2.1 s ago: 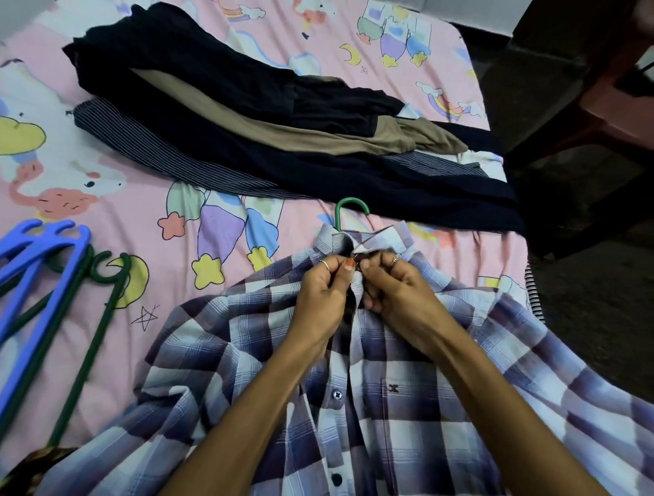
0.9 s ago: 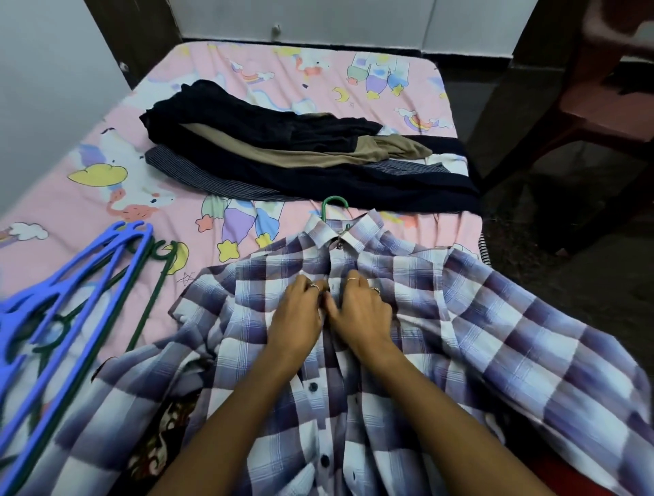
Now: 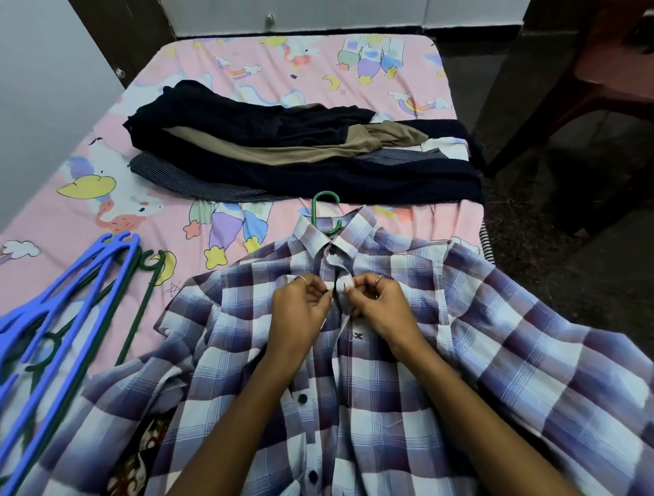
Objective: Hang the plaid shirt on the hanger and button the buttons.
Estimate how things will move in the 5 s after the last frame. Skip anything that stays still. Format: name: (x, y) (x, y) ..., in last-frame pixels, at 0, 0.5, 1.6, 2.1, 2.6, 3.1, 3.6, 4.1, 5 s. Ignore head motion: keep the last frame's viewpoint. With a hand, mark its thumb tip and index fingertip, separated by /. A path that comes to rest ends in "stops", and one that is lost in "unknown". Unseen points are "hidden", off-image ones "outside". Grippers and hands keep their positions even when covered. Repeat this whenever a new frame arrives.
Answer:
purple and white plaid shirt: (332, 368) (333, 373) (339, 364) (341, 361) (337, 361) (339, 362) (339, 360) (333, 362) (326, 409)
left hand: (327, 291)/(325, 289) (327, 294)/(332, 283) (328, 297)/(336, 290) (324, 295)/(324, 290) (324, 306)/(329, 297) (330, 297)/(334, 300) (325, 294)/(323, 289) (325, 294)/(328, 291) (312, 353)/(315, 339)
right hand: (346, 290)/(345, 292) (339, 294)/(344, 298) (335, 297)/(335, 298) (342, 290)/(335, 302) (332, 302)/(331, 304) (334, 301)/(334, 303) (335, 295)/(333, 296) (330, 298)/(345, 293) (340, 362)/(342, 335)

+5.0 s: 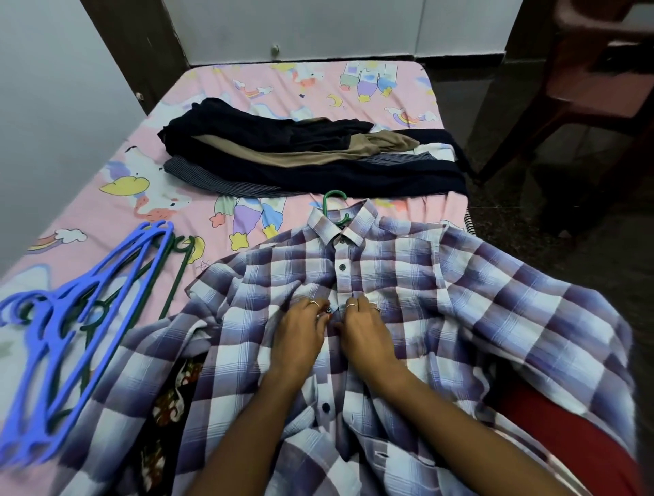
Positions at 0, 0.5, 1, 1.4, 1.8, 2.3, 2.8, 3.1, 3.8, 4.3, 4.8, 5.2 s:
left hand: (325, 310)/(327, 301) (340, 317)/(339, 313) (340, 330)/(342, 323) (340, 326)/(342, 319) (340, 326)/(339, 318) (338, 324)/(338, 319) (336, 322)/(341, 320) (335, 316)/(336, 316) (333, 315)/(334, 312) (339, 313)/(339, 310) (346, 285)/(346, 285) (355, 265)/(350, 266)
right hand: (349, 319)/(350, 298) (358, 311)/(355, 316) (349, 321)/(352, 324) (348, 319)/(349, 321) (344, 320)/(343, 322) (346, 318)/(342, 319) (343, 318)/(345, 323) (338, 322)/(341, 324) (339, 315)/(339, 318) (343, 318)/(354, 315) (355, 293)/(362, 293) (356, 332)/(367, 329)

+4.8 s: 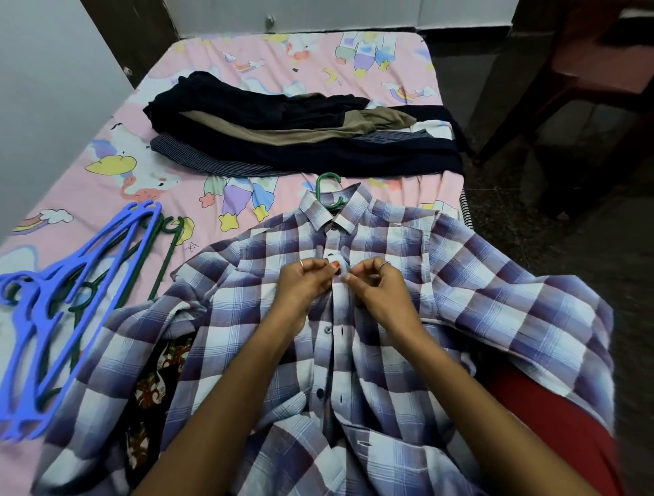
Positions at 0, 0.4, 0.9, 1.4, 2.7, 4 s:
purple and white plaid shirt: (335, 346) (336, 338) (336, 349) (330, 345) (346, 345) (348, 351)
left hand: (336, 266)/(336, 266) (345, 247)/(341, 248) (343, 293)/(338, 283) (320, 328)/(323, 329) (352, 309)/(354, 299) (349, 292)/(347, 291)
right hand: (345, 275)/(352, 275) (345, 313)/(356, 310) (346, 326)/(361, 301) (349, 349)/(354, 357) (353, 302)/(352, 308) (352, 310)/(354, 309)

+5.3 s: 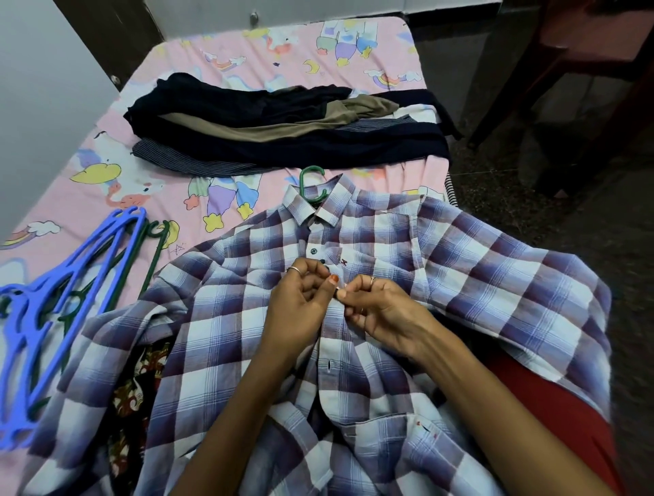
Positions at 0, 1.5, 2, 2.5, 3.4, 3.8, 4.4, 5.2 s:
purple and white plaid shirt: (332, 340) (341, 339) (338, 340) (338, 341) (337, 345) (344, 341) stops
left hand: (334, 279)/(330, 276) (336, 316)/(332, 306) (328, 323)/(328, 326) (329, 320)/(332, 319) (337, 314)/(339, 306) (345, 304)/(346, 296) (341, 316)/(343, 312) (354, 306)/(360, 309)
right hand: (335, 297)/(347, 292) (364, 313)/(353, 312) (361, 326)/(356, 303) (363, 304)/(359, 300) (345, 309)/(345, 310) (348, 304)/(350, 301) (348, 309)/(346, 315) (357, 308)/(357, 311)

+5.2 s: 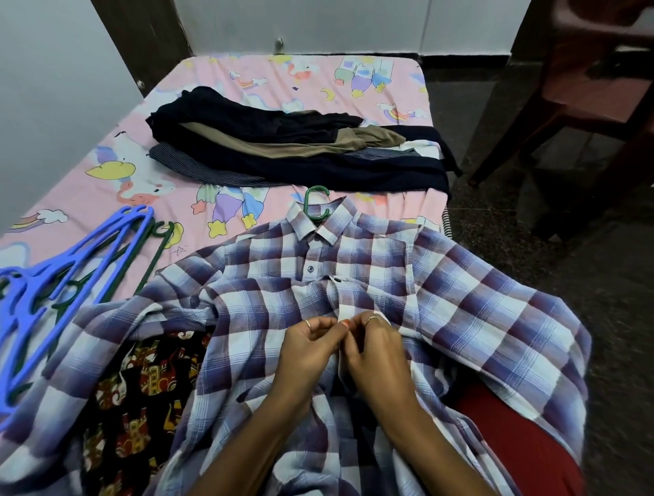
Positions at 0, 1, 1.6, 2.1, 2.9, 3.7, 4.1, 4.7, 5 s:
purple and white plaid shirt: (333, 358) (327, 351) (332, 337) (335, 350) (339, 351) (344, 356) (345, 357) (350, 359) (355, 360)
left hand: (343, 322)/(349, 326) (336, 294)/(335, 293) (345, 232)/(344, 239) (330, 311)/(333, 299) (338, 307)/(339, 304) (351, 308)/(352, 297) (350, 307)/(354, 297) (366, 298)/(368, 303) (360, 294)/(361, 298)
right hand: (346, 324)/(346, 327) (340, 301)/(349, 299) (344, 285)/(358, 289) (356, 307)/(363, 311) (360, 306)/(366, 308) (357, 308)/(355, 305) (365, 301)/(355, 312) (359, 306)/(362, 311) (363, 302)/(364, 303)

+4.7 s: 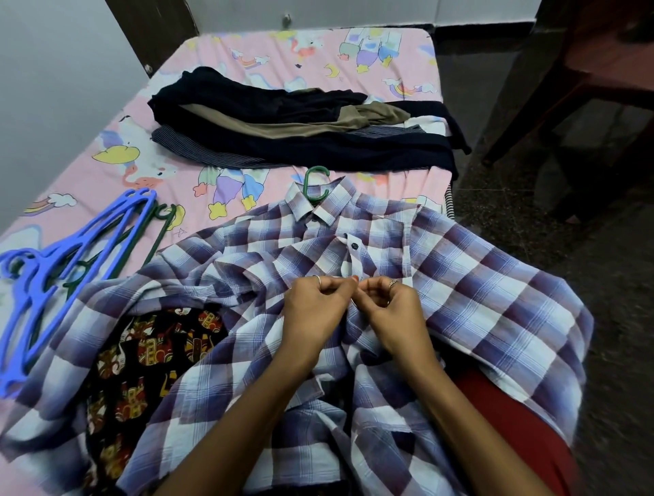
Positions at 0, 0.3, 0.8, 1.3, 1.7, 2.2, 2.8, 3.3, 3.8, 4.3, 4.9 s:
purple and white plaid shirt: (339, 337) (345, 339) (346, 337) (336, 336) (330, 342) (334, 347) (346, 356) (337, 355) (347, 360) stops
left hand: (357, 278)/(360, 282) (352, 274)/(353, 278) (351, 270)/(352, 268) (355, 273)/(355, 270) (352, 274)/(348, 266) (354, 276)/(351, 275) (347, 322)/(349, 316) (345, 318)/(341, 309) (361, 296)/(365, 283) (370, 291)/(373, 280) (367, 295)/(370, 286)
right hand: (350, 286)/(353, 291) (354, 282)/(356, 283) (358, 281)/(359, 282) (357, 284)/(368, 283) (350, 279)/(352, 292) (398, 279)/(399, 289) (397, 311)/(389, 303) (395, 302)/(392, 302) (373, 274)/(377, 275) (370, 288)/(372, 286) (368, 294)/(371, 291)

